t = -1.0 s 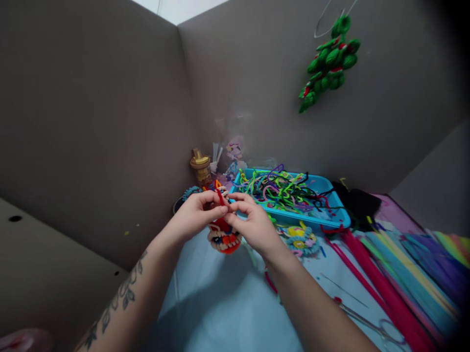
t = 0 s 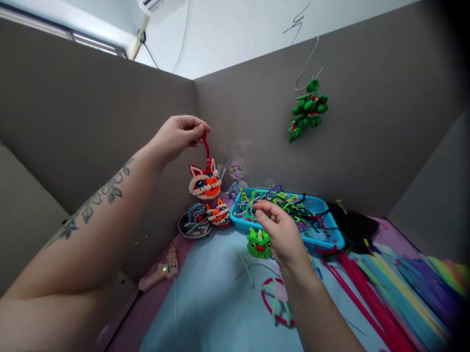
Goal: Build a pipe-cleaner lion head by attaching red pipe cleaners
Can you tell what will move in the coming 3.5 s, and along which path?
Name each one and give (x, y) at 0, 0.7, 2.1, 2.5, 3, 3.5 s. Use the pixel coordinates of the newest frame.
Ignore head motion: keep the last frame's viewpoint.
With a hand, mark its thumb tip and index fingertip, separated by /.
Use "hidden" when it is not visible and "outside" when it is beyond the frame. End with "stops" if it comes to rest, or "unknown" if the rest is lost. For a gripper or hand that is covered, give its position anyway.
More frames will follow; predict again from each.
red and orange pipe-cleaner lion head with red stem: (206, 185) (206, 199) (209, 258) (211, 251) (212, 253) (213, 255)
left hand: (205, 130)/(208, 134) (203, 152)/(204, 147) (205, 226)/(207, 229) (209, 228)/(212, 233) (206, 231)/(208, 234) (207, 231)/(205, 237)
right hand: (256, 211)/(253, 208) (254, 210)/(251, 210) (212, 234)/(213, 238) (212, 237)/(212, 242) (212, 238)/(211, 243) (215, 237)/(210, 238)

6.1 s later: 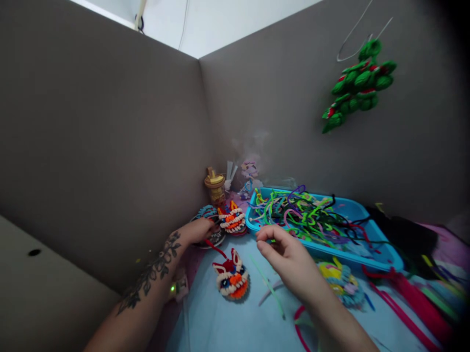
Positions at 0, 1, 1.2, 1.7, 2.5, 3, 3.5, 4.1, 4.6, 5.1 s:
red and orange pipe-cleaner lion head with red stem: (233, 281) (233, 281) (233, 281) (233, 281) (252, 337) (249, 327) stops
right hand: (259, 241)/(258, 244) (314, 301)/(305, 301) (314, 296)/(307, 295) (246, 268)/(244, 268) (230, 280)/(229, 284) (236, 285)/(236, 291) (238, 284)/(238, 294) (238, 287)/(239, 295) (240, 290)/(239, 300) (241, 292)/(235, 303)

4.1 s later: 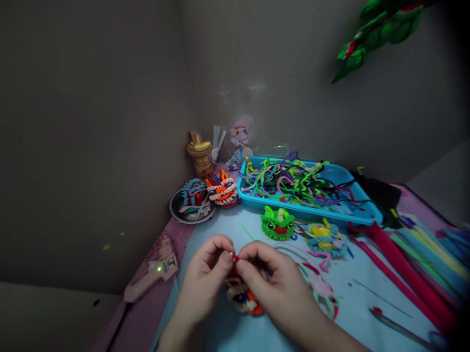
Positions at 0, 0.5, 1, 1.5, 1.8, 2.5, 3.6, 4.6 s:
left hand: (231, 253)/(231, 256) (233, 255)/(230, 261) (227, 258)/(229, 270) (232, 263)/(234, 269) (234, 261)/(233, 268) (234, 257)/(236, 264) stops
right hand: (238, 263)/(239, 272) (240, 266)/(240, 277) (241, 268)/(235, 281) (241, 267)/(237, 279) (242, 267)/(238, 279) (242, 263)/(239, 277) (239, 261)/(238, 271) (241, 258)/(242, 270)

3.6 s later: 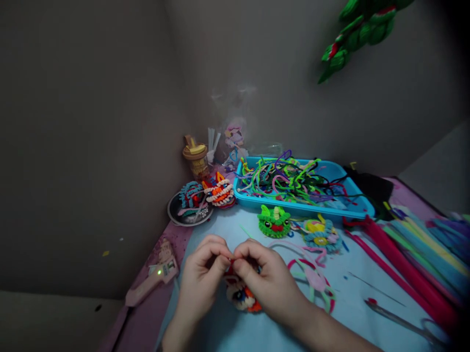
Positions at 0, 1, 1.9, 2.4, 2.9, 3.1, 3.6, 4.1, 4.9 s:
left hand: (229, 252)/(231, 264) (231, 254)/(233, 264) (230, 251)/(232, 257) (234, 253)/(234, 263) (228, 249)/(228, 253) (228, 249)/(228, 252) (229, 250)/(229, 260) (230, 252)/(230, 261) (217, 263)/(230, 267)

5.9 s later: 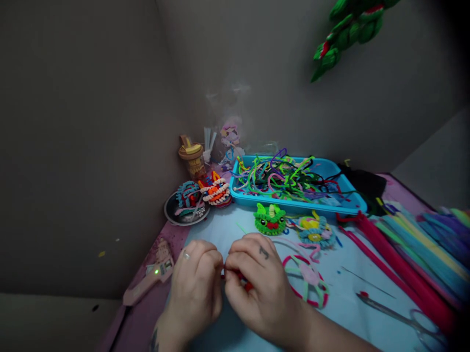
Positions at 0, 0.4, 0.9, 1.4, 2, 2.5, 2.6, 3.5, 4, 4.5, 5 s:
red and orange pipe-cleaner lion head with red stem: (238, 284) (238, 280) (236, 280) (228, 281) (225, 288) (229, 285) (232, 286) (232, 265) (248, 277) (248, 272) (251, 292)
left hand: (211, 263)/(224, 268) (212, 260)/(223, 265) (217, 263)/(230, 270) (202, 256)/(215, 263) (222, 260)/(220, 236) (232, 259)/(227, 244) (231, 260)/(228, 242) (238, 232)/(229, 245) (258, 223)/(241, 235) (248, 227)/(236, 236) (227, 230)/(227, 235)
right hand: (234, 270)/(228, 276) (234, 267)/(228, 275) (236, 266)/(227, 273) (232, 271)/(224, 275) (225, 256)/(222, 255) (221, 256)/(226, 258) (222, 255)/(224, 256) (235, 244)/(235, 246) (248, 240)/(252, 244) (245, 233)/(244, 243) (232, 251)/(235, 257)

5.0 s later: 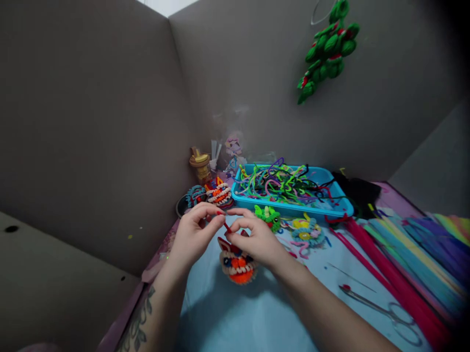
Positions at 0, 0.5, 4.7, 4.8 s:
red and orange pipe-cleaner lion head with red stem: (239, 263) (226, 265) hidden (221, 256)
left hand: (223, 217)/(223, 222) (225, 230)/(222, 239) unknown
right hand: (228, 236)/(229, 240) (220, 241)/(220, 246) (416, 281)/(435, 257) (383, 266)/(385, 249)

